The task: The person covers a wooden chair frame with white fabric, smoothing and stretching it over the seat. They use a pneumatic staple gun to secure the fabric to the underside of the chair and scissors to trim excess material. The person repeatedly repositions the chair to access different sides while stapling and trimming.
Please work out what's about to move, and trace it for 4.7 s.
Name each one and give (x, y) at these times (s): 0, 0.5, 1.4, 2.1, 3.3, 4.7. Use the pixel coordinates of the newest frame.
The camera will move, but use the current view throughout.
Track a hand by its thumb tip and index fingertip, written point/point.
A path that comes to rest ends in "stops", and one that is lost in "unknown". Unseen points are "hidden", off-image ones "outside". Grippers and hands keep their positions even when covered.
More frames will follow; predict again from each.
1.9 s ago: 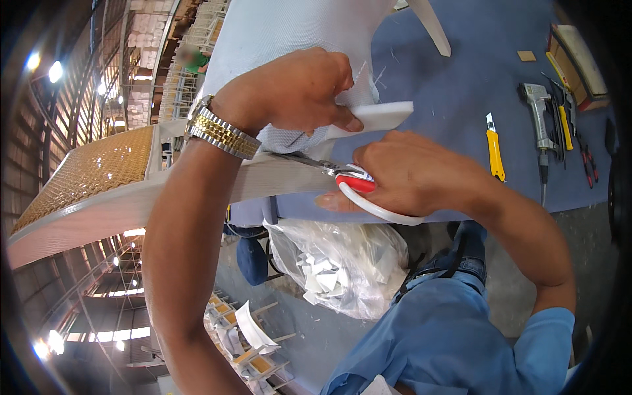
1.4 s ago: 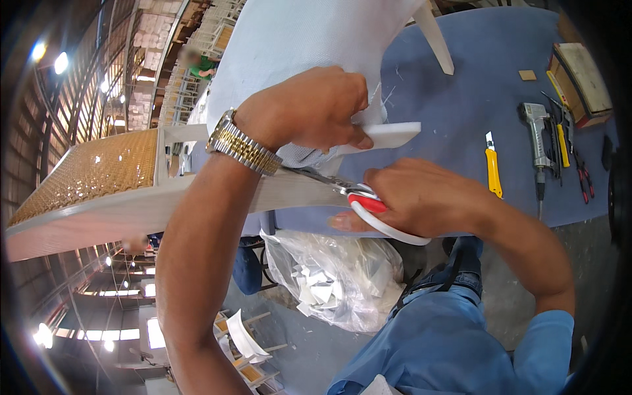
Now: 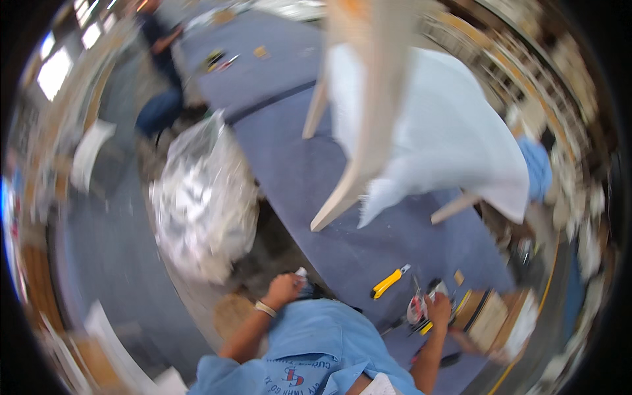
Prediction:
white fabric scrap: (300, 275) (273, 233) hidden hidden hidden hidden
wooden chair with cane back: (380, 123) (380, 123) (371, 75) (370, 85) (315, 106) (329, 87)
white seat fabric: (444, 128) (444, 128) (444, 128) (444, 128) (400, 113) (426, 110)
left hand: (302, 284)/(302, 280) (274, 237)/(271, 225) (293, 205)/(295, 195) (246, 184)/(243, 177) (322, 103)/(297, 74) (337, 120)/(337, 108)
right hand: (426, 299)/(436, 296) (479, 169)/(474, 162) (471, 63)/(463, 70) (501, 99)/(464, 90) (348, 170)/(330, 156) (320, 93)/(334, 66)

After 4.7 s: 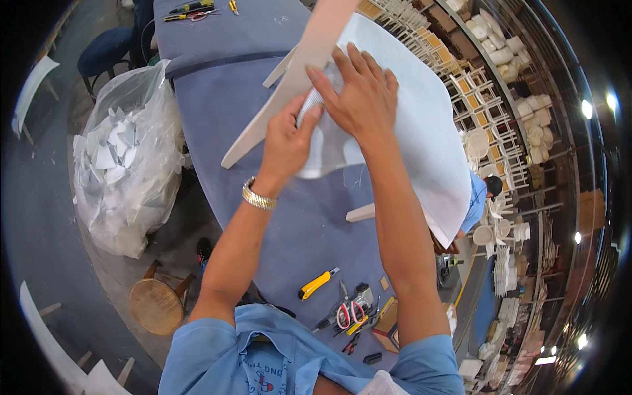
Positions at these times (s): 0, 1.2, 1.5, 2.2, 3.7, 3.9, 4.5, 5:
wooden chair with cane back: (316, 69) (343, 55) (334, 48) (320, 48) (312, 73) (323, 77) (284, 91) (271, 89)
white seat fabric: (400, 123) (354, 62) (371, 99) (376, 121) (366, 119) (370, 123) (347, 137) (364, 137)
left hand: (323, 114)/(323, 99) (286, 129)/(298, 121) (283, 130)/(300, 117) (287, 130)/(307, 126) (283, 135)/(289, 128) (283, 139)/(289, 131) (281, 142)/(283, 123) (284, 119)/(280, 125)
right hand: (313, 76)/(338, 50) (265, 88)/(301, 34) (262, 85)/(306, 37) (292, 85)/(336, 44) (271, 120)/(317, 66) (272, 119)/(315, 67) (309, 111)/(337, 62) (312, 97)/(366, 59)

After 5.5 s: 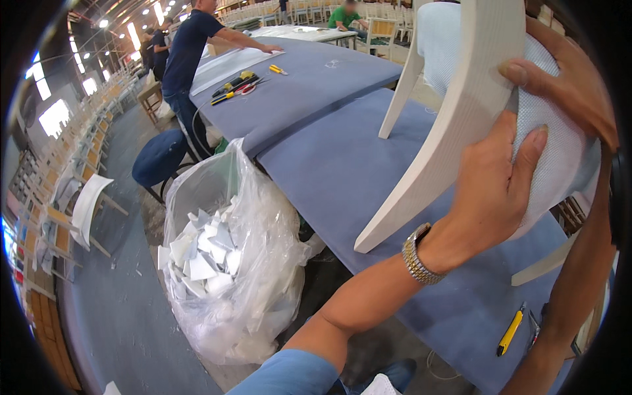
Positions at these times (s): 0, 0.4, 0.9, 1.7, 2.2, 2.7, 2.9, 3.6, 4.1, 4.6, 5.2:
red and white scissors: (540, 339) (540, 339) (540, 339) (540, 339) (540, 339) (540, 339) (540, 339) (540, 339) (540, 338) (519, 340) (525, 331)
wooden chair with cane back: (479, 89) (491, 84) (494, 78) (491, 95) (495, 86) (511, 106) (514, 93) (420, 80) (421, 70) (416, 65) (406, 80)
white seat fabric: (548, 138) (555, 131) (555, 146) (553, 128) (555, 124) (556, 136) (556, 127) (555, 119) (555, 119) (555, 129) (552, 131)
left hand: (539, 134)/(526, 143) (546, 142)/(533, 131) (545, 149)/(531, 138) (519, 170)/(524, 176) (502, 167)/(513, 149) (512, 176)/(504, 150) (484, 138)/(495, 123) (412, 79)/(429, 72) (406, 67)/(423, 60) (401, 69)/(418, 61) (443, 126)/(462, 110)
right hand: (505, 84)/(520, 30) (510, 94)/(514, 23) (508, 119)/(509, 26) (517, 139)/(519, 31) (513, 136)/(524, 37) (514, 139)/(524, 39) (509, 140)/(523, 35) (525, 288)/(548, 259) (529, 351)/(536, 343) (536, 339)/(531, 328) (551, 343)/(546, 336)

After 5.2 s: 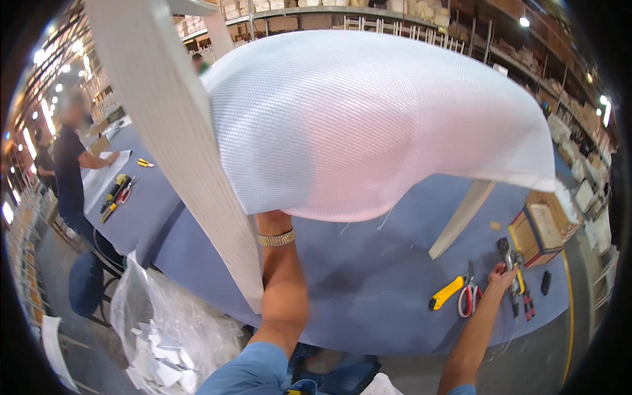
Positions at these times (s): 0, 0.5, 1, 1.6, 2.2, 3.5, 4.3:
pneumatic staple gun: (508, 262) (482, 274) (339, 293) (349, 289) (385, 311) (348, 248) (363, 290)
wooden chair with cane back: (212, 158) (249, 150) (264, 147) (287, 142) (236, 152) (208, 140) (230, 133)
white seat fabric: (375, 118) (348, 114) (351, 118) (371, 120) (393, 117) stops
left hand: (255, 186)/(269, 159) (267, 178)/(279, 152) (280, 177)/(296, 153) (293, 177)/(312, 155) (304, 236)/(319, 226) (216, 198)/(216, 169) (222, 194)/(211, 158)
right hand: (520, 264)/(510, 263) (490, 277)/(499, 251) (311, 283)/(324, 273) (318, 269)/(331, 263) (338, 301)/(353, 282) (293, 258)/(294, 231) (324, 281)/(334, 258)

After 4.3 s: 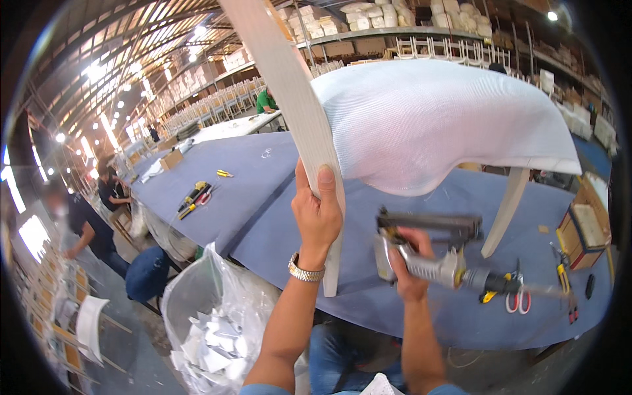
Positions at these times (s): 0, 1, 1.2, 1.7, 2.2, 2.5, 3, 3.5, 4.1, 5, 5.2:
pneumatic staple gun: (425, 252) (430, 283) (441, 238) (398, 201) (400, 199) (430, 274) (440, 295) stops
wooden chair with cane back: (321, 138) (353, 125) (354, 124) (354, 125) (350, 128) (350, 131) (315, 134) (291, 129) (269, 143) (303, 125) (365, 113)
white seat fabric: (434, 118) (434, 118) (434, 118) (434, 118) (434, 118) (434, 118) (452, 124) (459, 119) (465, 125) (445, 114) (444, 114)
left hand: (328, 169)/(313, 150) (362, 165)/(309, 132) (361, 165)/(308, 132) (356, 166)/(309, 131) (351, 167)/(312, 134) (353, 168)/(316, 137) (343, 166)/(323, 145) (377, 124)/(314, 49) (416, 90)/(412, 51) (406, 175)/(412, 97) (424, 167)/(427, 98)
right hand: (394, 252)/(402, 233) (423, 281)/(430, 271) (427, 240)/(428, 236) (386, 225)/(391, 205) (389, 231)/(398, 209) (427, 286)/(438, 265) (452, 168)/(426, 150) (446, 165)/(417, 146) (436, 166)/(410, 148) (410, 137)/(394, 124) (416, 127)/(405, 121)

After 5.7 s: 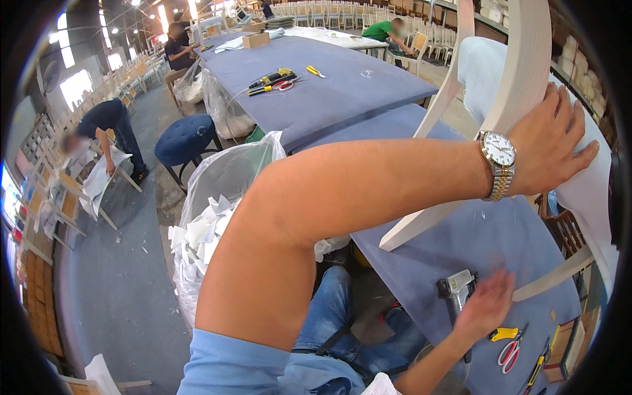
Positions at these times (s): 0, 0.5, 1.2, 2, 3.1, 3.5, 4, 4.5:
pneumatic staple gun: (459, 296) (459, 296) (482, 289) (504, 242) (497, 244) (503, 226) (500, 225) (494, 233)
wooden chair with cane back: (513, 109) (506, 102) (508, 95) (536, 97) (535, 87) (529, 72) stops
white seat fabric: (583, 158) (578, 156) (600, 209) (590, 200) (585, 195) (589, 192) (595, 196) (594, 198)
left hand: (569, 163)/(591, 141) (566, 155)/(586, 137) (536, 157)/(591, 143) (519, 152)/(589, 138) (515, 153)/(584, 137) (506, 147)/(581, 137) (503, 147)/(579, 148) (501, 143)/(578, 147)
right hand: (507, 288)/(506, 268) (475, 319)/(467, 305) (457, 289)/(466, 286) (494, 211)/(516, 205) (487, 217)/(506, 208) (489, 208)/(508, 198) (488, 207)/(505, 198) (480, 209)/(499, 201)

